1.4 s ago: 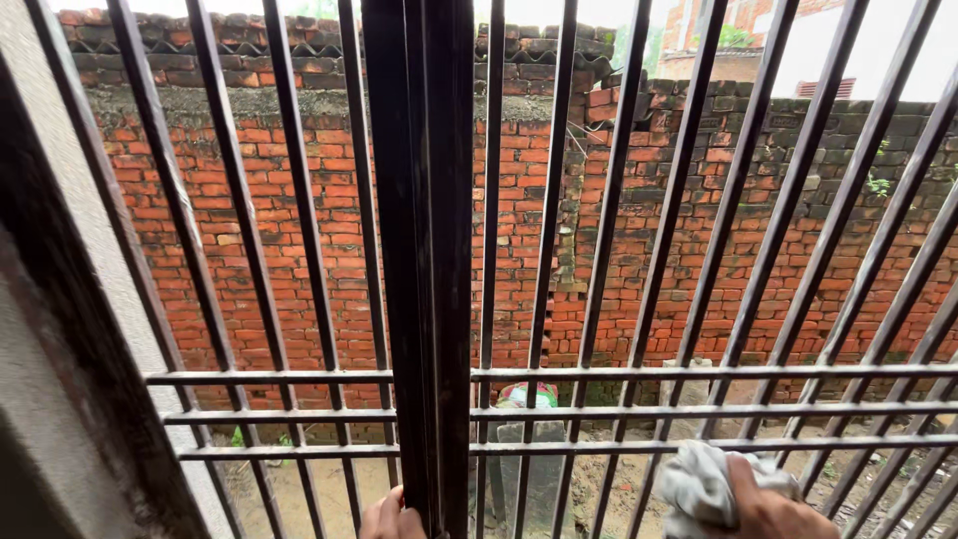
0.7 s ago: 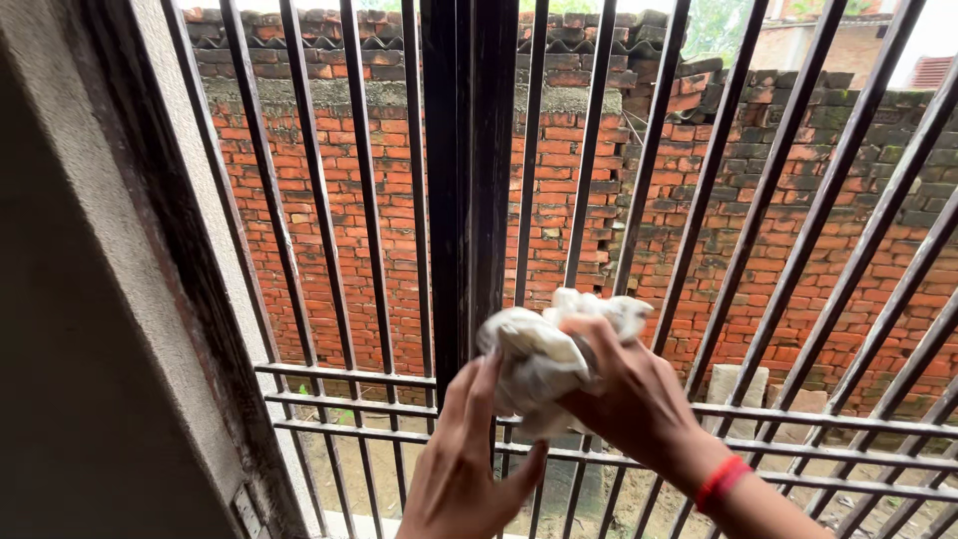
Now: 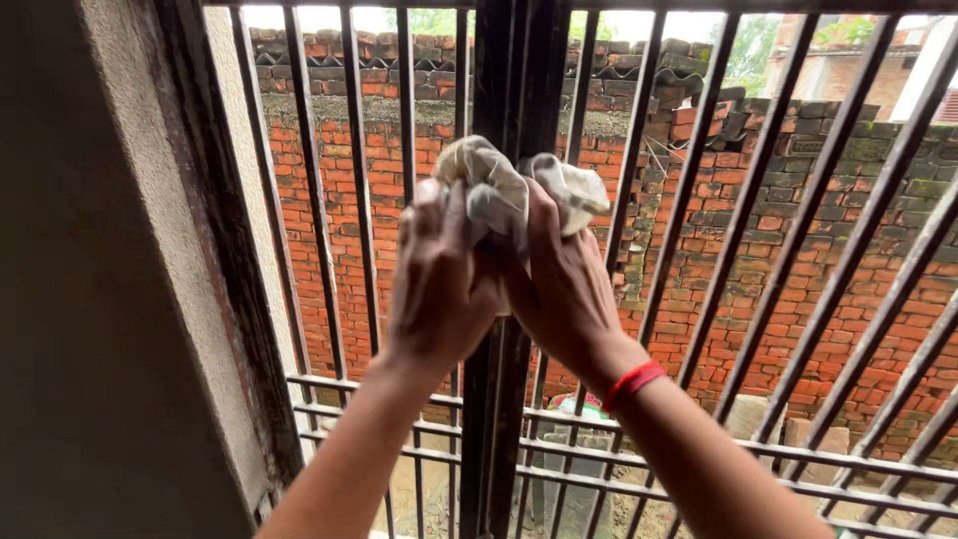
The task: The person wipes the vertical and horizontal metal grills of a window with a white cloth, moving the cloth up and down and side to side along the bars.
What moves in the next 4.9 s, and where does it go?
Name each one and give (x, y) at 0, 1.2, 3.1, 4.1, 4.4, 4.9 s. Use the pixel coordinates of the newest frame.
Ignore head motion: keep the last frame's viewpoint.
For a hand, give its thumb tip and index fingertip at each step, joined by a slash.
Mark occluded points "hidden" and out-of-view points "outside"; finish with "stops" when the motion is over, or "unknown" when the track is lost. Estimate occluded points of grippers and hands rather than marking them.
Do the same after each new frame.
white cleaning cloth: (512, 195) (536, 411) hidden outside outside (577, 128)
left hand: (480, 244)/(456, 184) (523, 429)/(513, 430) outside outside (569, 11)/(555, 16) (550, 152)/(541, 142)
right hand: (496, 249)/(526, 187) (521, 445)/(555, 397) outside (534, 33)/outside (540, 65)/outside (536, 182)/(570, 121)

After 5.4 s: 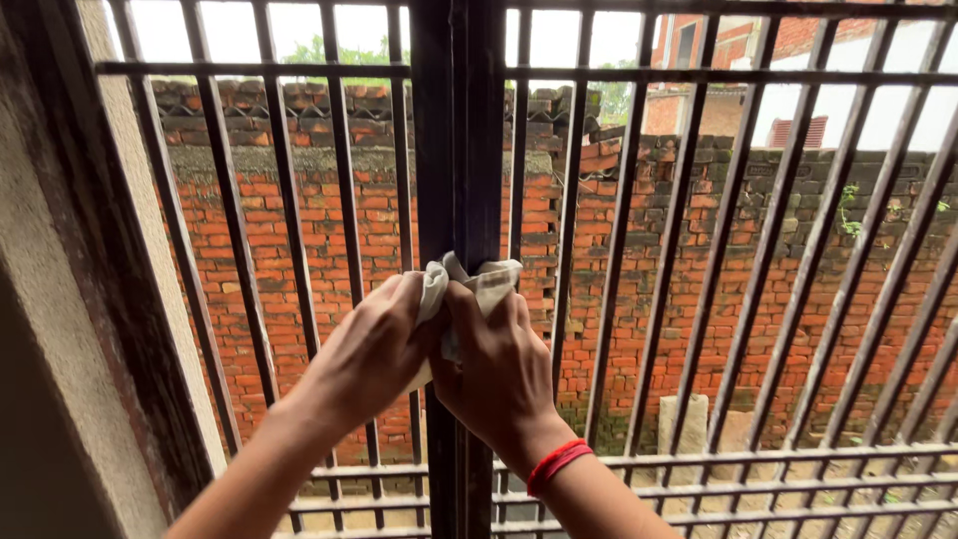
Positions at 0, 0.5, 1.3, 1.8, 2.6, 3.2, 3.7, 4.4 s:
white cleaning cloth: (464, 292) (454, 162) (465, 274) (473, 360) (399, 352) (414, 314) (403, 377) (398, 439)
left hand: (442, 309)/(428, 309) (452, 221)/(430, 153) (451, 318)/(422, 247) (458, 400)/(431, 346) (393, 361)/(354, 316) (459, 349)/(455, 292) (432, 410)/(440, 365) (406, 462)/(414, 419)
right hand: (433, 330)/(451, 284) (422, 250)/(461, 158) (436, 340)/(464, 275) (446, 419)/(466, 366) (492, 485)/(532, 428) (493, 496)/(491, 483) (495, 479)/(503, 435) (458, 468)/(459, 425)

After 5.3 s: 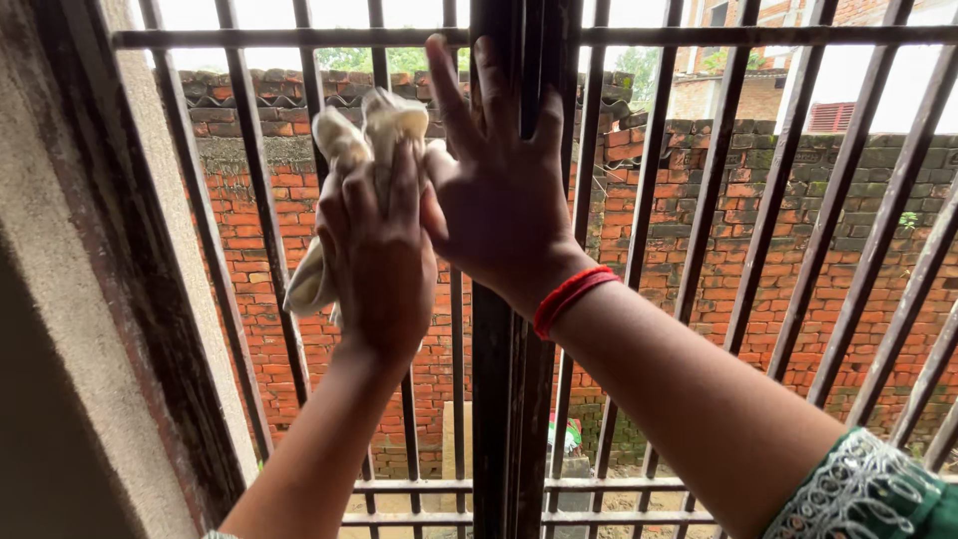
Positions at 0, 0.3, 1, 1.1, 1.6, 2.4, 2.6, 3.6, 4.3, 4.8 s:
white cleaning cloth: (359, 172) (376, 215) (383, 331) (378, 339) (328, 194) (337, 256) (345, 315) (353, 133) (380, 61) (338, 63)
left hand: (416, 208)/(402, 140) (407, 228)/(399, 179) (414, 306)/(402, 280) (409, 314)/(395, 291) (356, 144)/(305, 105) (359, 249)/(336, 202) (368, 302)/(346, 251) (373, 66)/outside (408, 71)/outside (369, 85)/(347, 1)
right hand: (417, 178)/(452, 167) (410, 196)/(451, 190) (405, 262)/(450, 220) (404, 256)/(451, 222) (407, 237)/(449, 226) (412, 238)/(452, 232) (418, 238)/(453, 233) (427, 243)/(462, 232) (431, 245)/(461, 226) (439, 240)/(469, 231)

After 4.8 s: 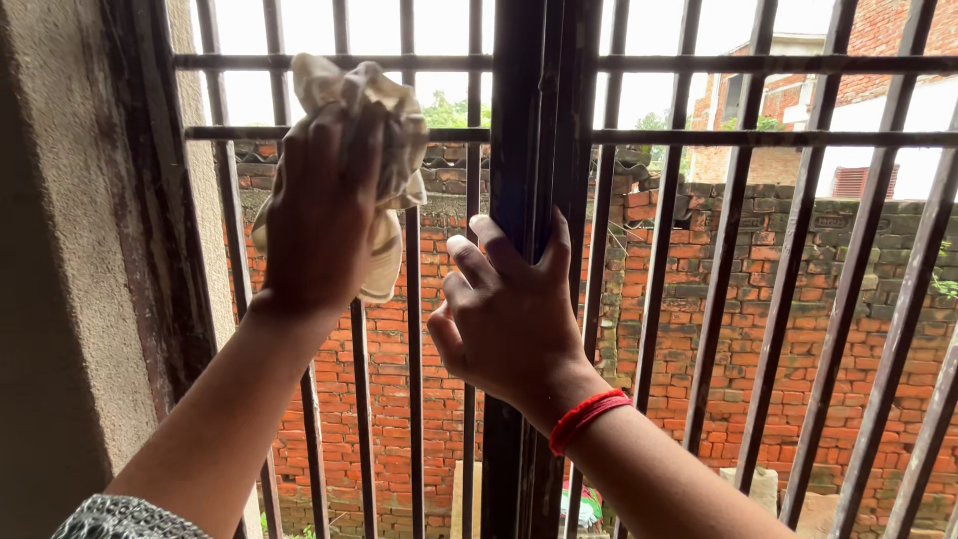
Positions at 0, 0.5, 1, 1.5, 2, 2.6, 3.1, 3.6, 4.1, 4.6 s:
white cleaning cloth: (359, 150) (308, 236) (307, 301) (315, 371) (301, 403) (275, 213) (290, 229) (296, 292) (305, 340) (294, 407)
left hand: (387, 166)/(370, 102) (345, 240)/(293, 195) (328, 321)/(263, 265) (329, 396)/(268, 355) (306, 401)/(250, 372) (330, 219)/(271, 178) (323, 252)/(273, 196) (322, 308)/(279, 276) (323, 327)/(287, 334) (279, 373)/(266, 375)

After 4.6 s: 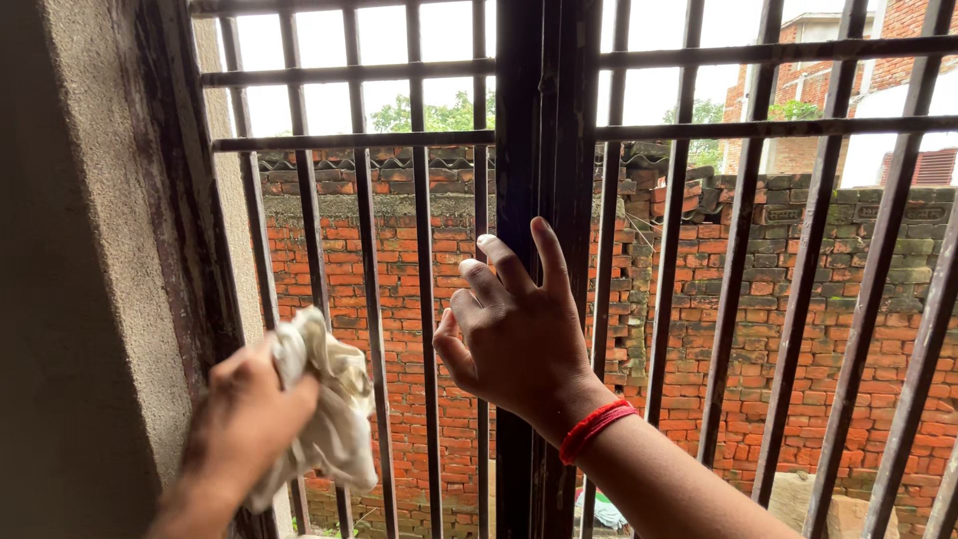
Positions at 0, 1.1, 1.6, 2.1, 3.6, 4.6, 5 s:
white cleaning cloth: (322, 404) (267, 170) (265, 187) (271, 209) (298, 413) (348, 386) (351, 409)
left hand: (307, 373)/(295, 374) (308, 177)/(236, 116) (283, 192)/(244, 159) (273, 211)/(256, 193) (298, 435)/(285, 428) (332, 378)/(328, 372) (327, 409)/(326, 406)
right hand: (447, 315)/(479, 316) (456, 320)/(490, 322) (455, 318)/(487, 320) (457, 319)/(490, 321) (450, 331)/(480, 327) (448, 331)/(481, 327) (450, 341)/(481, 336)

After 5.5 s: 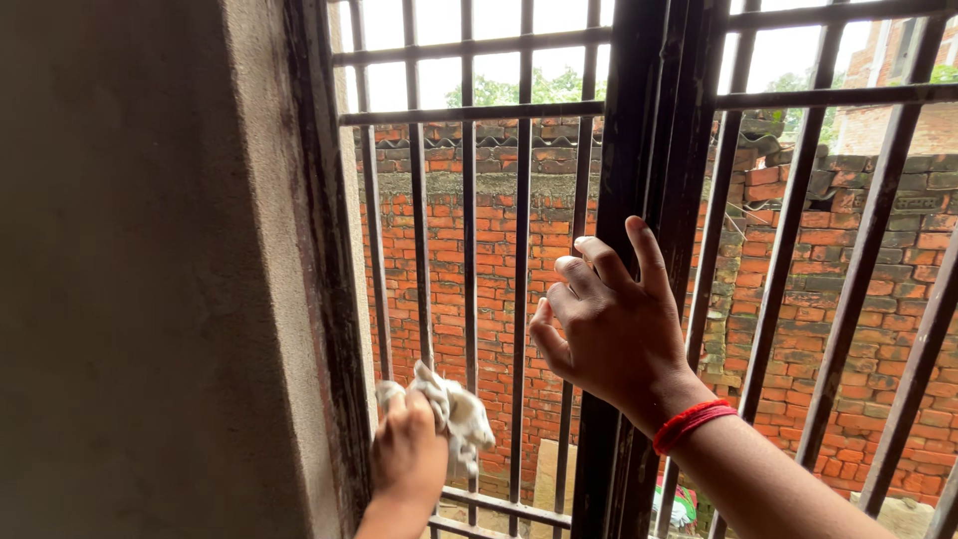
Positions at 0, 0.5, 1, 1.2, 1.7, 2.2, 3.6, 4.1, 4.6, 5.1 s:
white cleaning cloth: (445, 415) (441, 447) (459, 343) (465, 289) (462, 232) (489, 228) (470, 336) (480, 433) (491, 377) (522, 233)
left hand: (424, 418)/(422, 411) (419, 454)/(419, 445) (457, 319)/(430, 279) (470, 275)/(430, 208) (465, 294)/(426, 224) (483, 216)/(464, 202) (464, 198)/(469, 221) (457, 207)/(457, 229) (465, 232)/(458, 245) (471, 287)/(457, 293)
right hand: (540, 306)/(571, 307) (539, 317)/(570, 316) (498, 328)/(503, 280) (464, 310)/(449, 252) (466, 257)/(475, 208) (472, 293)/(491, 232) (456, 367)/(477, 325) (468, 467)/(480, 441) (471, 396)/(491, 376) (525, 267)/(512, 204)

